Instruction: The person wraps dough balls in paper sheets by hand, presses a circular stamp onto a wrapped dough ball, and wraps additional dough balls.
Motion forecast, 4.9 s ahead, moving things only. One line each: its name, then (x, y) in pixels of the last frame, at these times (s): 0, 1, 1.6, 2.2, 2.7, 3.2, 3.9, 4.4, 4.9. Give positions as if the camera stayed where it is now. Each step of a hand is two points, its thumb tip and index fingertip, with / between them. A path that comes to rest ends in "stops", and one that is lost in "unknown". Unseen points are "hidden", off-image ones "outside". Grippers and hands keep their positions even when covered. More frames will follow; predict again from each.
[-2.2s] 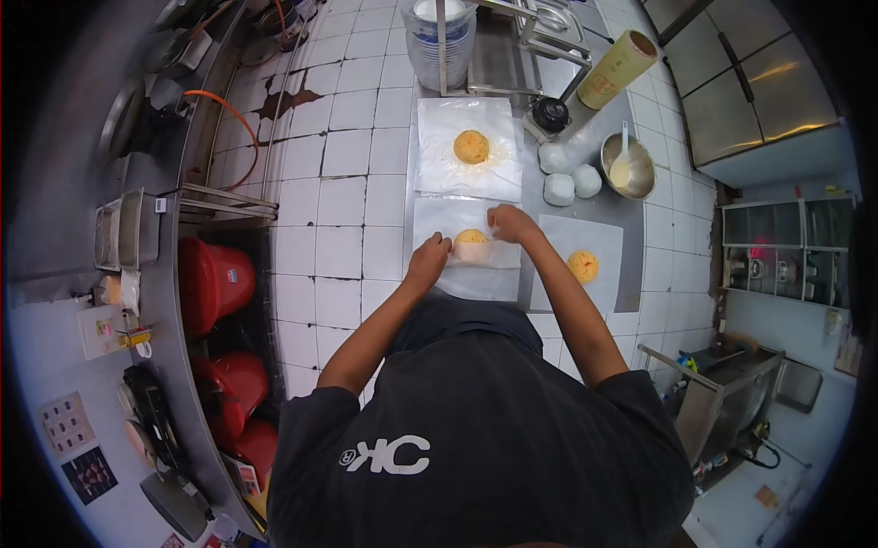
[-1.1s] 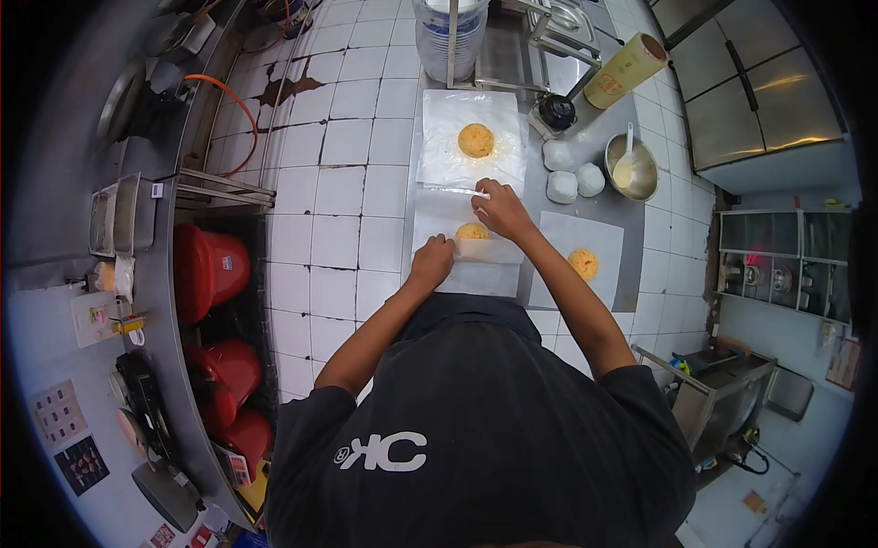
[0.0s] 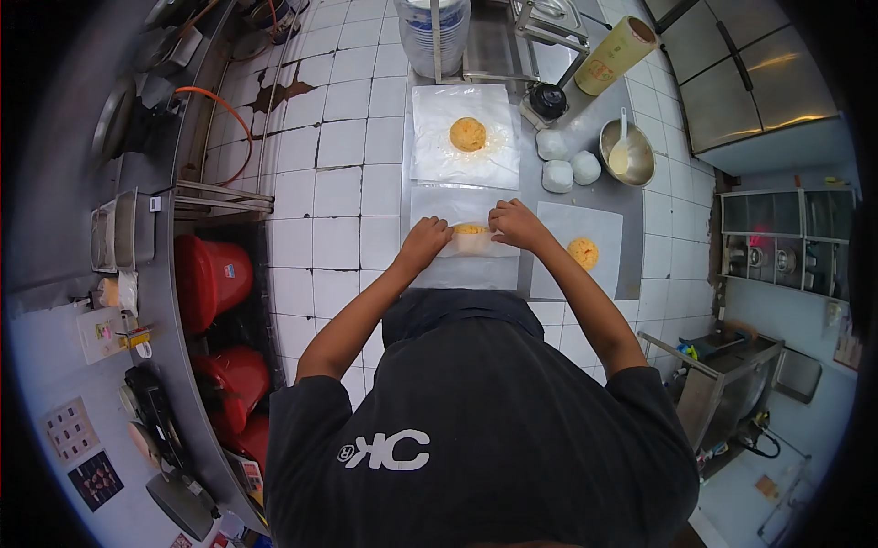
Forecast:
left hand: (443, 243)/(446, 237) (445, 241)/(451, 236) (443, 239)/(452, 231) (448, 239)/(450, 232) (452, 246)/(447, 233) (449, 246)/(446, 239) (439, 259)/(444, 254) (438, 262)/(439, 260) (433, 260)/(436, 257)

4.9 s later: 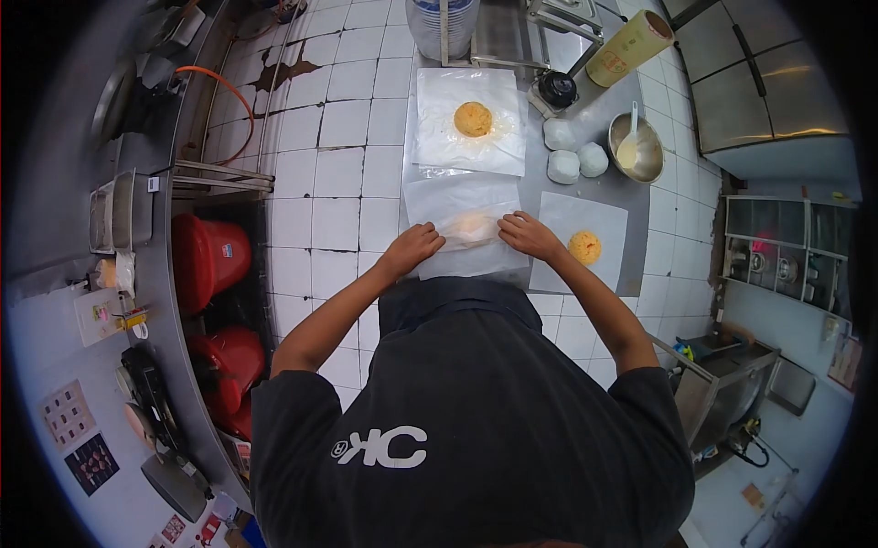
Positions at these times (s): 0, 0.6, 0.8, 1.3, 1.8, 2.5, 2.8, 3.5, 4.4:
left hand: (432, 247)/(435, 243) (426, 233)/(421, 211) (426, 265)/(426, 227) (417, 237)/(420, 226) (411, 223)/(407, 210) (434, 267)/(439, 258) (443, 235)/(450, 222) (453, 246)/(447, 234) (449, 229)/(441, 222)

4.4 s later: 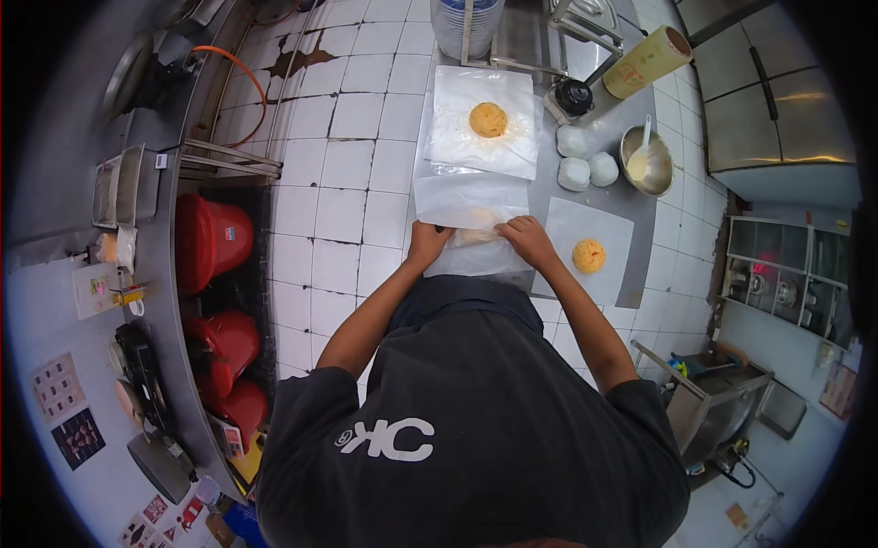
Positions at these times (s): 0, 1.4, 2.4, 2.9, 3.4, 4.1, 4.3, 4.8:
left hand: (456, 227)/(449, 219) (449, 252)/(454, 247) (454, 233)/(448, 222) (448, 249)/(450, 239) (437, 247)/(451, 229) (452, 254)/(455, 232) (453, 250)/(457, 234) (443, 242)/(454, 231)

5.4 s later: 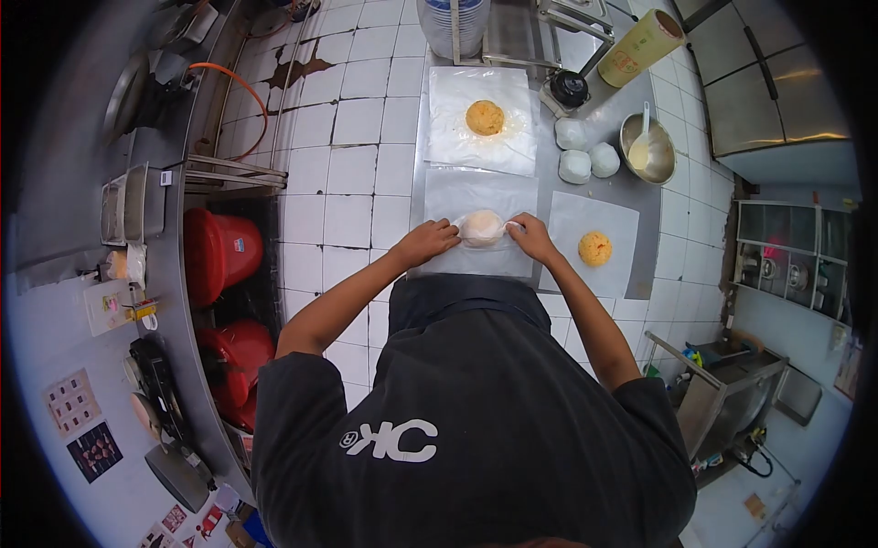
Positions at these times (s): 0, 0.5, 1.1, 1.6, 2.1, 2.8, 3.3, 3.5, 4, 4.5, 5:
orange dough ball with paper wrapper: (481, 227) (481, 227) (481, 226) (481, 224) (481, 222) (487, 213) (486, 216) (487, 213) (482, 212) (479, 215) (484, 204)
left hand: (445, 245)/(454, 238) (446, 244)/(459, 231) (456, 242)/(458, 234) (459, 229)/(458, 225) (460, 222)/(457, 219) (467, 213)/(464, 211) (465, 215)/(467, 211) (463, 208)/(465, 207) (470, 211)/(465, 195) (461, 189)/(477, 201) (467, 176)/(480, 183)
right hand: (507, 227)/(508, 225) (507, 228)/(508, 224) (507, 227)/(508, 225) (506, 227)/(508, 223) (503, 227)/(506, 223) (504, 205)/(505, 214) (505, 206)/(505, 211) (508, 205)/(506, 209) (501, 203)/(501, 209) (493, 216)/(493, 210) (501, 176)/(511, 177)

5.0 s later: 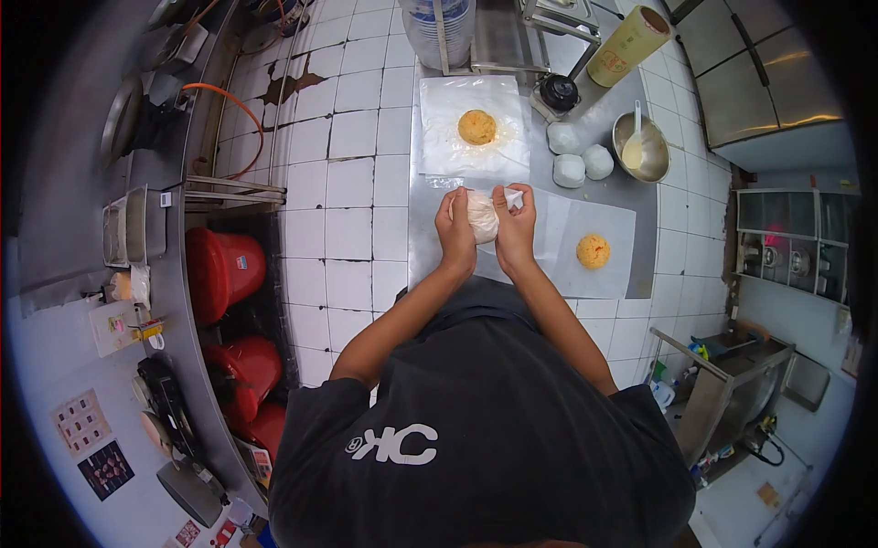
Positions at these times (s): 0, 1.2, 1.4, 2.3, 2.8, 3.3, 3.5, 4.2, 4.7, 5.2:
orange dough ball with paper wrapper: (479, 216) (485, 228) (499, 236) (627, 245) (613, 243) (650, 216) (633, 212) (632, 203) (644, 203) (644, 203)
white paper sheet: (490, 251) (490, 251) (490, 251) (504, 236) (489, 239) (481, 237) (481, 237) (454, 243) (447, 248) (402, 245)
left hand: (460, 190)/(474, 195) (457, 199)/(469, 194) (472, 202)/(487, 200) (503, 259)/(486, 229) (494, 264)/(483, 239) (521, 258)/(522, 247) (551, 253)/(552, 243) (425, 262)/(400, 258) (414, 274)/(409, 274) (357, 253)/(357, 246)
right hand: (494, 188)/(504, 188) (494, 217)/(485, 211) (516, 225)/(498, 218) (649, 237)/(630, 232) (636, 234)/(615, 229) (668, 209)/(654, 204) (652, 204)/(637, 201) (645, 194)/(648, 198) (517, 195)/(512, 185) (489, 180)/(482, 175)

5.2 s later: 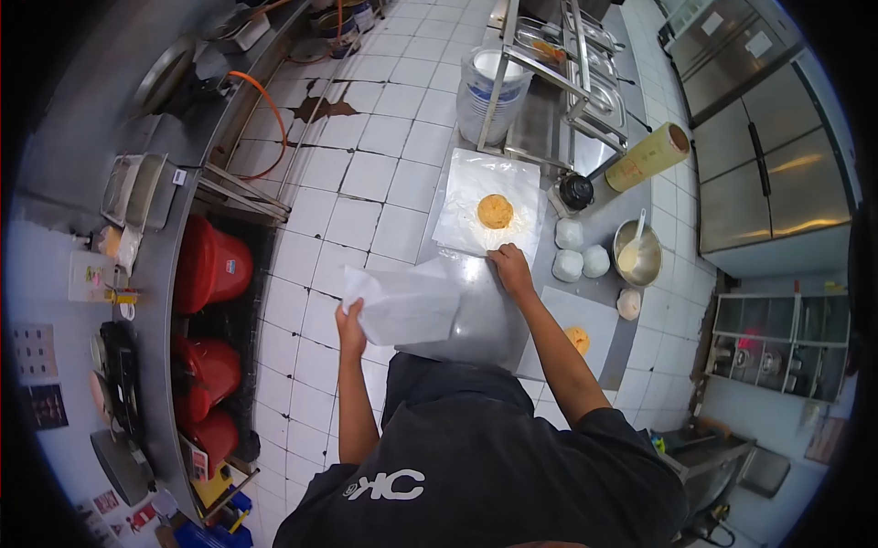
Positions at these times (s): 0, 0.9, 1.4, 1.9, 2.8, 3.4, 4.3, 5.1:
white paper sheet: (402, 303) (529, 180) (492, 208) stops
orange dough ball with paper wrapper: (495, 211) (480, 301) stops
left hand: (359, 299)/(359, 292) (498, 162)/(505, 161) (453, 249)/(443, 236) (450, 316)/(450, 310) (462, 295)/(468, 288) (461, 294)/(466, 278) (468, 301)/(466, 292) (465, 295)/(461, 291)
right hand: (495, 261)/(490, 255) (477, 354)/(471, 346) (485, 361)/(482, 352) (510, 326)/(511, 321) (502, 306)/(506, 296) (517, 308)/(519, 300) (501, 312)/(506, 305) (503, 309)/(508, 303)

